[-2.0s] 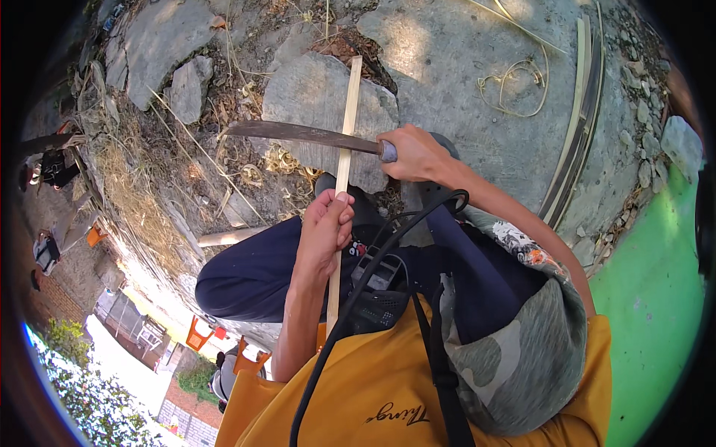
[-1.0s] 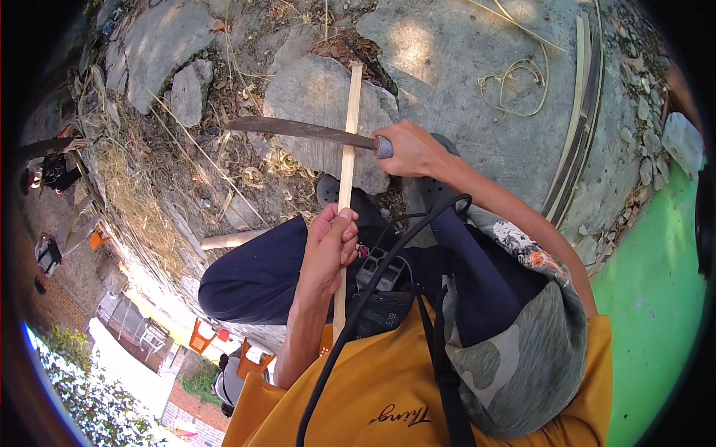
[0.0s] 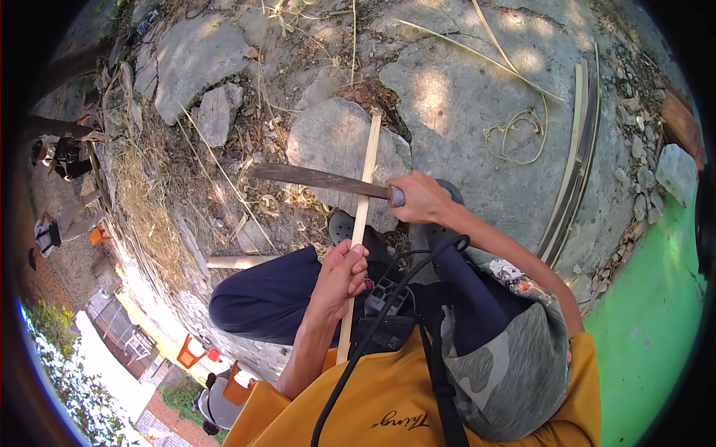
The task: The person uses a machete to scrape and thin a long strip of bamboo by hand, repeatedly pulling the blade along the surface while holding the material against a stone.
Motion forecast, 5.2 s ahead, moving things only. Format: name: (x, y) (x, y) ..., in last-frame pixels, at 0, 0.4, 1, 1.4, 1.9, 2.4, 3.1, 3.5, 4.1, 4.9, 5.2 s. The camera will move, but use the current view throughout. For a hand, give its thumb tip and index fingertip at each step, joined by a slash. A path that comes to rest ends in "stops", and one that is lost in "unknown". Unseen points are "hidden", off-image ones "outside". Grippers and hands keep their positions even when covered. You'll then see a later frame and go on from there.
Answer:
machete: (336, 182) (344, 166) (356, 171) (446, 114) (473, 119) (472, 134) stops
long flat bamboo strip: (359, 227) (357, 230) (361, 213) (299, 187) (211, 118) (240, 40) outside outside outside outside outside
left hand: (361, 242)/(365, 250) (357, 246)/(362, 254) (366, 214)/(366, 216) (300, 196)/(306, 195) (244, 108)/(254, 95) (308, 45)/(316, 39) (443, 95)/(443, 75) (462, 67)/(465, 76) (391, 102)/(393, 92) (396, 123)/(375, 125) (391, 130)/(385, 125)
right hand: (397, 205)/(398, 194) (399, 192)/(398, 183) (402, 203)/(403, 193) (459, 168)/(464, 161) (487, 157)/(498, 152) (503, 113)/(480, 91) (460, 90)/(437, 62) (488, 70)/(464, 31) (455, 34)/(450, 18) (458, 38)/(442, 36) (487, 23)/(465, 23)

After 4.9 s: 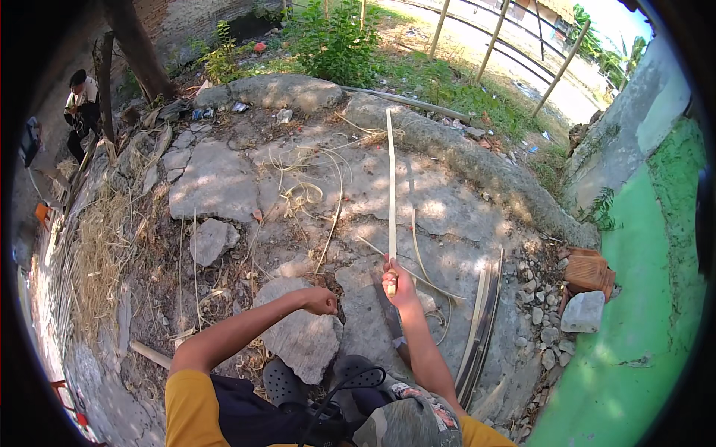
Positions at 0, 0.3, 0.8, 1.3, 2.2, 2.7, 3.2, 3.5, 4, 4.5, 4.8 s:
long flat bamboo strip: (393, 190) (415, 171) (456, 143) (482, 111) (572, 141) (562, 134) (557, 134) (509, 149) (493, 154) (396, 175) (322, 209)
left hand: (338, 308)/(322, 306) (332, 312)/(329, 309) (335, 310)/(331, 309) (334, 308)/(328, 306) (335, 306)/(331, 303) (334, 307)/(329, 303) (335, 306)/(330, 303) (337, 305)/(332, 302) (334, 306)/(329, 303) (339, 273)/(343, 246) (309, 215)/(335, 189)
right hand: (395, 256)/(385, 253) (413, 248)/(400, 247) (439, 234)/(427, 237) (442, 222)/(431, 225) (528, 198)/(512, 200) (531, 205)/(513, 217) (509, 204)/(495, 216) (497, 197)/(486, 213) (488, 203)/(474, 216) (423, 263)/(418, 277) (406, 313)/(407, 318)

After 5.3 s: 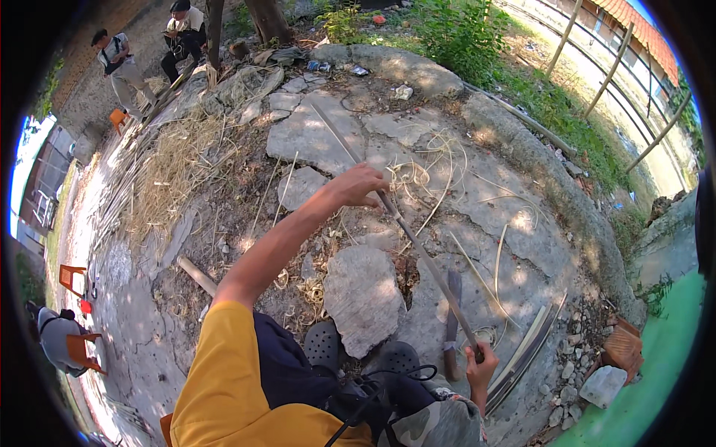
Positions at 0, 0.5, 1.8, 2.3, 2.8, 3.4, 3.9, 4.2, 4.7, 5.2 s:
long flat bamboo strip: (407, 231) (419, 218) (403, 228) (426, 244) (443, 264) (476, 282) (483, 287) (495, 277) (446, 313) (440, 292)
left hand: (373, 209)/(386, 191) (357, 147)/(365, 114) (339, 122)/(338, 122) (354, 117)/(356, 114) (364, 115)/(366, 112) (361, 128)/(362, 118) (315, 147)/(318, 148) (311, 153)/(312, 156) (415, 213)/(413, 193) (417, 297)/(426, 279)
right hand: (469, 344)/(475, 345) (496, 360)/(494, 363) (490, 383)/(494, 382) (490, 397)/(495, 399) (490, 406)/(493, 408) (531, 409)/(535, 413) (549, 388)/(558, 389) (558, 376)/(567, 379) (507, 358)/(519, 356) (528, 336)/(537, 331)

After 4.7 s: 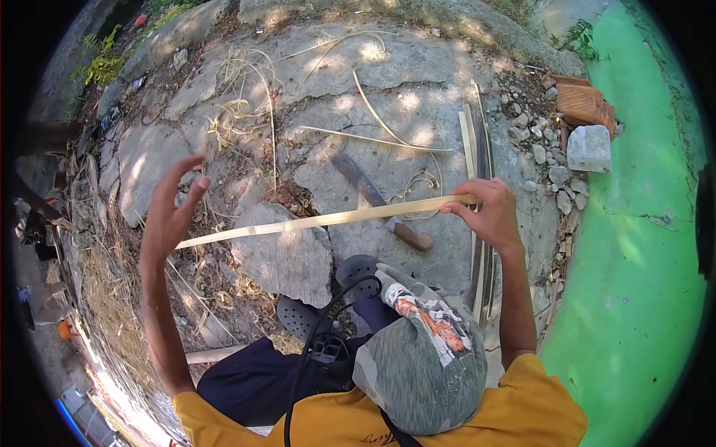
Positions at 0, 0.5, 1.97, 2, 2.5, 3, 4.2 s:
machete: (377, 200) (377, 200) (377, 200) (377, 200) (386, 187) (344, 181) (268, 321)
long flat bamboo strip: (336, 219) (299, 216) (228, 305) (229, 309) (245, 319) (219, 315) (285, 301)
left hand: (206, 177)/(199, 155) (289, 238)/(282, 211) (238, 298)/(231, 303) (237, 302)/(234, 309) (247, 323)/(258, 323) (219, 309)/(231, 317) (292, 316)/(301, 329)
right hand: (445, 209)/(459, 196) (444, 176)/(451, 161) (408, 212)/(414, 194) (403, 222)/(408, 204) (411, 229)/(420, 205) (377, 203)/(390, 211) (317, 311)/(306, 297)

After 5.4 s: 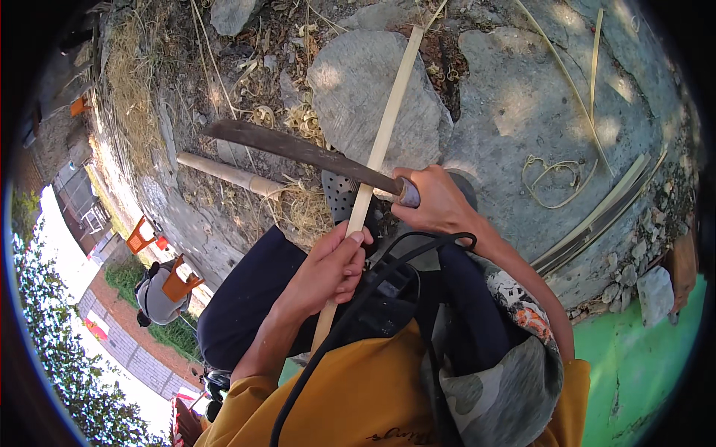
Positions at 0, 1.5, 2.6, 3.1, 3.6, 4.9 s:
machete: (333, 163) (333, 175) (348, 159) (339, 170) (371, 125) (360, 141)
long flat bamboo strip: (364, 199) (365, 202) (364, 210) (375, 202) (384, 207) (379, 215)
left hand: (359, 231)/(366, 246) (369, 219)/(368, 239) (362, 222)/(374, 234) (374, 202)/(375, 225) (384, 218)/(382, 240) (378, 227)/(373, 250)
right hand: (397, 201)/(396, 181) (399, 204)/(397, 187) (409, 207)/(407, 193) (406, 205)/(406, 188) (417, 183)/(420, 172) (417, 186)/(418, 169)

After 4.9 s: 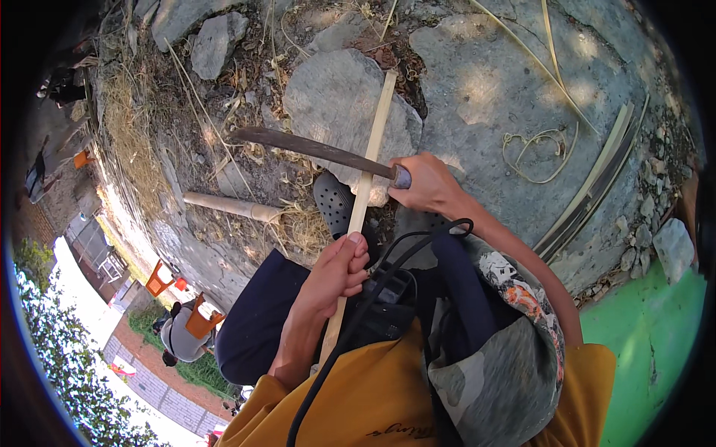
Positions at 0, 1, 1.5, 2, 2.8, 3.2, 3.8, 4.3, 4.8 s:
machete: (336, 155) (349, 112) (314, 169) (317, 172) (308, 179) (311, 162) (305, 170) (314, 159) (323, 134)
long flat bamboo strip: (358, 218) (357, 218) (336, 257) (341, 233) (332, 215) (328, 209) (326, 205) stops
left hand: (360, 229)/(358, 252) (357, 231)/(354, 254) (331, 287)/(329, 307) (332, 244)/(360, 274) (338, 217)/(342, 231) (335, 210)/(335, 225) (334, 206)/(335, 219) (333, 211)/(331, 224) (337, 204)/(338, 217)
right hand: (395, 187)/(395, 171) (395, 151)/(399, 143) (385, 208)/(385, 199) (383, 207)/(383, 202) (379, 207)/(377, 196) (377, 196)/(376, 183) (375, 199)/(372, 187) (377, 187)/(376, 177) (381, 168)/(385, 160)

